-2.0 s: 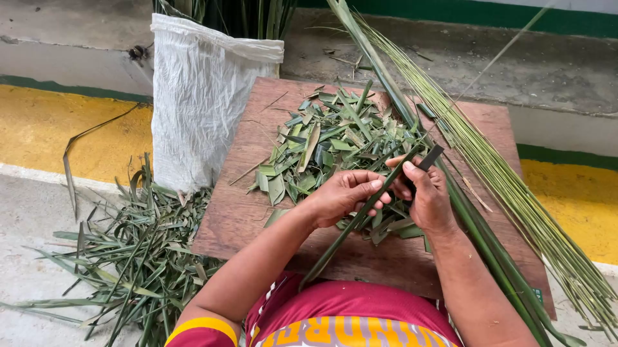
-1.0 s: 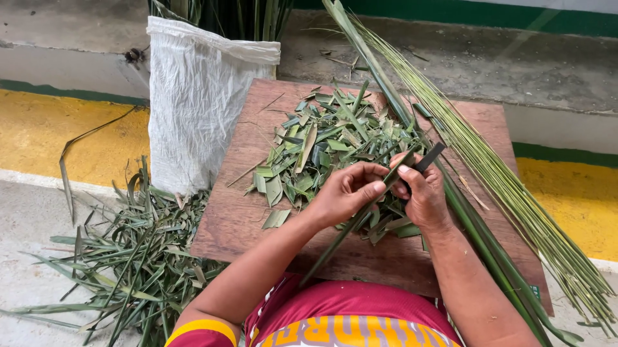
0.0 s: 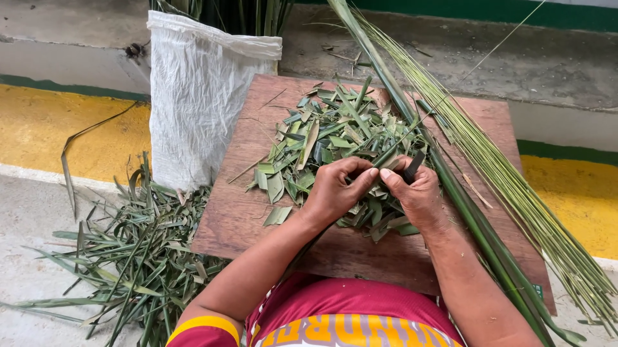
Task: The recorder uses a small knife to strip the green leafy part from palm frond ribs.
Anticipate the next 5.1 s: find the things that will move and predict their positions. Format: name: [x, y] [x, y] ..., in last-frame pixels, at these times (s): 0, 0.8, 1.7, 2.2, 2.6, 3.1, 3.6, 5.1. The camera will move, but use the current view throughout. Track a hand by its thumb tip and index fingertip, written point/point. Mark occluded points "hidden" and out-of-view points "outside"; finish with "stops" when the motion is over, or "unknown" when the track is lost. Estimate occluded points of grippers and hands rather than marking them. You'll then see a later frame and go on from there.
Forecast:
small dark-bladed knife: [413, 167] [430, 162] [391, 184] [401, 165] [410, 149] [378, 175] stops
green palm leaflet with thin rib: [379, 164] [381, 188] [371, 159] [372, 163] [376, 162] [366, 162] [370, 167] [369, 167]
left hand: [375, 174]/[373, 167] [374, 181]/[385, 176] [371, 166]/[370, 166] [370, 166]/[374, 182] [377, 173]/[380, 186] [366, 167]/[373, 180] [369, 178]/[364, 176] [362, 180]/[364, 163]
right hand: [385, 173]/[385, 176] [396, 174]/[397, 164] [389, 169]/[372, 158] [385, 174]/[381, 153] [406, 154]/[408, 132] [381, 177]/[393, 134] [381, 176]/[383, 150] [380, 176]/[382, 141]

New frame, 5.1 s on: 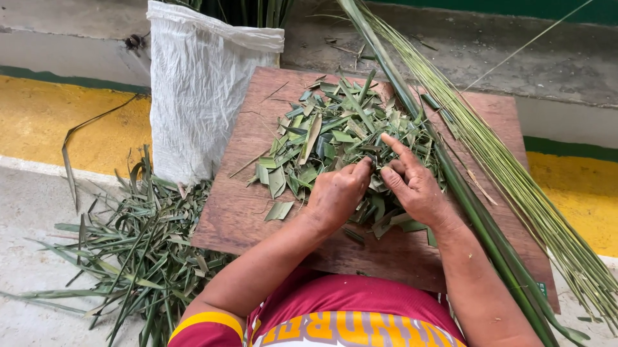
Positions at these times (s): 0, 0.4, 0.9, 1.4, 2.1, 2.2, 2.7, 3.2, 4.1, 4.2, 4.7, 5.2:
small dark-bladed knife: [386, 172] [384, 174] hidden hidden [412, 168] [420, 161] [405, 151] [393, 157] [390, 158] [387, 159] [383, 169] [382, 170]
green palm leaflet with thin rib: [373, 162] [372, 167] [377, 166] [378, 167] [385, 167] [384, 166] [356, 157] [368, 155] [368, 156] [368, 156] [371, 155] [372, 163]
left hand: [365, 176]/[368, 158] [376, 175]/[378, 172] [377, 167]/[382, 185] [382, 172]/[384, 189] [377, 181]/[374, 185] [378, 179]/[379, 185] [354, 149]/[363, 166] [365, 158]/[370, 176] [368, 161]/[370, 179] [370, 164]/[369, 176] [366, 167]/[358, 168] [366, 173]/[366, 163]
right hand: [383, 172]/[385, 136] [387, 177]/[383, 139] [389, 176]/[384, 141] [403, 180]/[389, 143] [393, 160]/[395, 161] [401, 159]/[397, 154] [400, 157]/[407, 126] [389, 163]/[395, 130] [387, 165]/[392, 132] [385, 168]/[390, 134] [383, 178]/[403, 126] [382, 178]/[401, 128]

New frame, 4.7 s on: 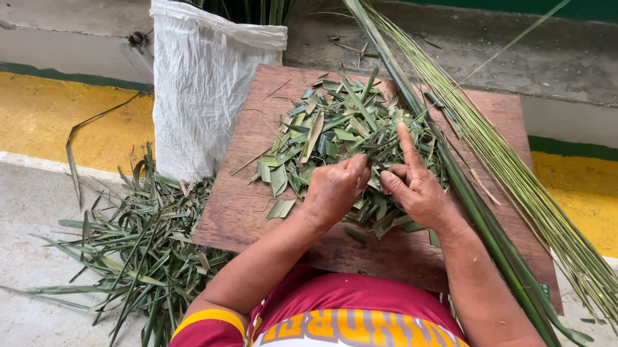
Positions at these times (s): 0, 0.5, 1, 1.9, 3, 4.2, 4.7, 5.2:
small dark-bladed knife: [384, 168] [383, 170] [402, 150] [427, 142] hidden [423, 141] [420, 140] [417, 140]
green palm leaflet with thin rib: [373, 154] [374, 162] [379, 162] [387, 166] [375, 157] [379, 160] [384, 160] [380, 154]
left hand: [367, 166]/[360, 167] [367, 173]/[367, 162] [370, 174]/[369, 167] [377, 177]/[378, 181] [374, 163]/[378, 182] [372, 165]/[366, 175] [375, 171]/[366, 176] [375, 165]/[370, 178]
right hand: [384, 177]/[404, 125] [383, 177]/[403, 127] [396, 157]/[405, 128] [422, 148]/[408, 134] [404, 165]/[403, 130] [420, 149]/[426, 138] [403, 158]/[392, 142] [388, 168]/[374, 158]

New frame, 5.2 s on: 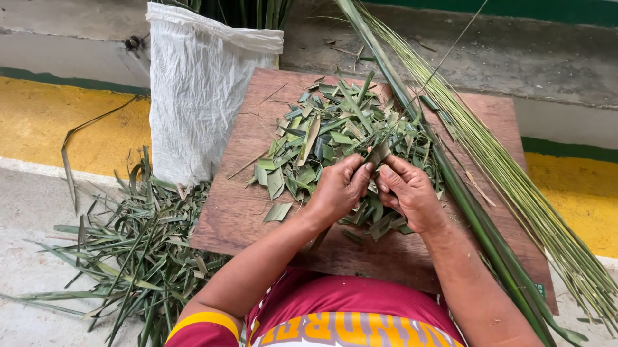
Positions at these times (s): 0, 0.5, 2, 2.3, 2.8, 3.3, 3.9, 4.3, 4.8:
small dark-bladed knife: [412, 141] [409, 141] hidden [408, 204] [381, 165] [413, 143] [385, 171] [421, 140] [427, 180]
green palm leaflet with thin rib: [377, 156] [377, 163] [376, 161] [378, 158] [377, 161] [374, 159] [370, 166] [367, 157] [385, 170]
left hand: [372, 166]/[367, 179] [377, 174]/[377, 190] [374, 171]/[370, 178] [370, 169]/[370, 177] [372, 166]/[373, 183] [369, 171]/[369, 186] [367, 174]/[369, 176] [360, 165]/[364, 166] [376, 182]/[381, 193]
right hand: [384, 170]/[370, 159] [407, 150]/[423, 121] [387, 169]/[375, 152] [391, 169]/[375, 150] [382, 170]/[391, 141] [411, 152]/[427, 120] [380, 176]/[382, 149] [418, 147]/[433, 123] [427, 150]/[422, 128]

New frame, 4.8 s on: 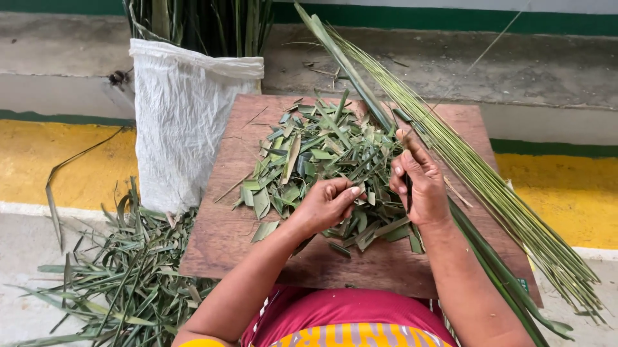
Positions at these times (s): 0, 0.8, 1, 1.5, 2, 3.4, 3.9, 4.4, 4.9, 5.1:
small dark-bladed knife: [408, 185] [393, 172] [407, 175] [375, 161] [396, 151] [391, 153] [372, 160] [384, 152] [376, 157] [373, 159]
green palm leaflet with thin rib: [367, 177] [356, 169] [359, 170] [356, 173] [370, 182] [369, 180] [361, 174] [367, 176] [364, 176] [362, 175]
left hand: [359, 190]/[365, 200] [351, 179]/[349, 183] [352, 181]/[352, 186] [351, 177]/[359, 185] [363, 189]/[369, 200] [362, 189]/[365, 199] [358, 185]/[355, 189] [362, 189]/[352, 193] [357, 190]/[357, 198] [358, 186]/[355, 194]
right hand: [405, 156]/[398, 135] [381, 173]/[375, 163] [395, 175]/[384, 161] [374, 176]/[375, 150] [396, 163]/[390, 146] [392, 164]/[390, 150] [377, 175]/[378, 155] [389, 163]/[387, 152] [392, 162]/[387, 147] [377, 171]/[373, 161]

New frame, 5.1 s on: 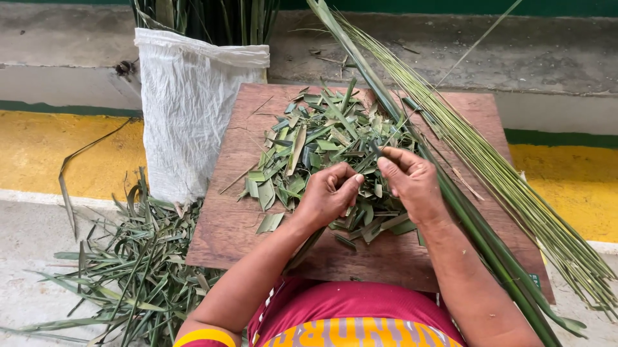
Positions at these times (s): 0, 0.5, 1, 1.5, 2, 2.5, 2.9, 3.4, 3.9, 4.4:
small dark-bladed knife: [378, 151] [376, 153] [390, 145] [365, 162] [376, 151] [372, 156] [384, 148] [363, 168] [369, 164] [372, 161]
right hand: [381, 163]/[378, 153] [382, 164]/[377, 152] [395, 157]/[387, 147] [371, 176]/[366, 156] [381, 166]/[382, 150] [376, 167]/[375, 150] [390, 160]/[388, 147] [368, 176]/[362, 159] [374, 173]/[367, 158] [376, 171]/[371, 156]

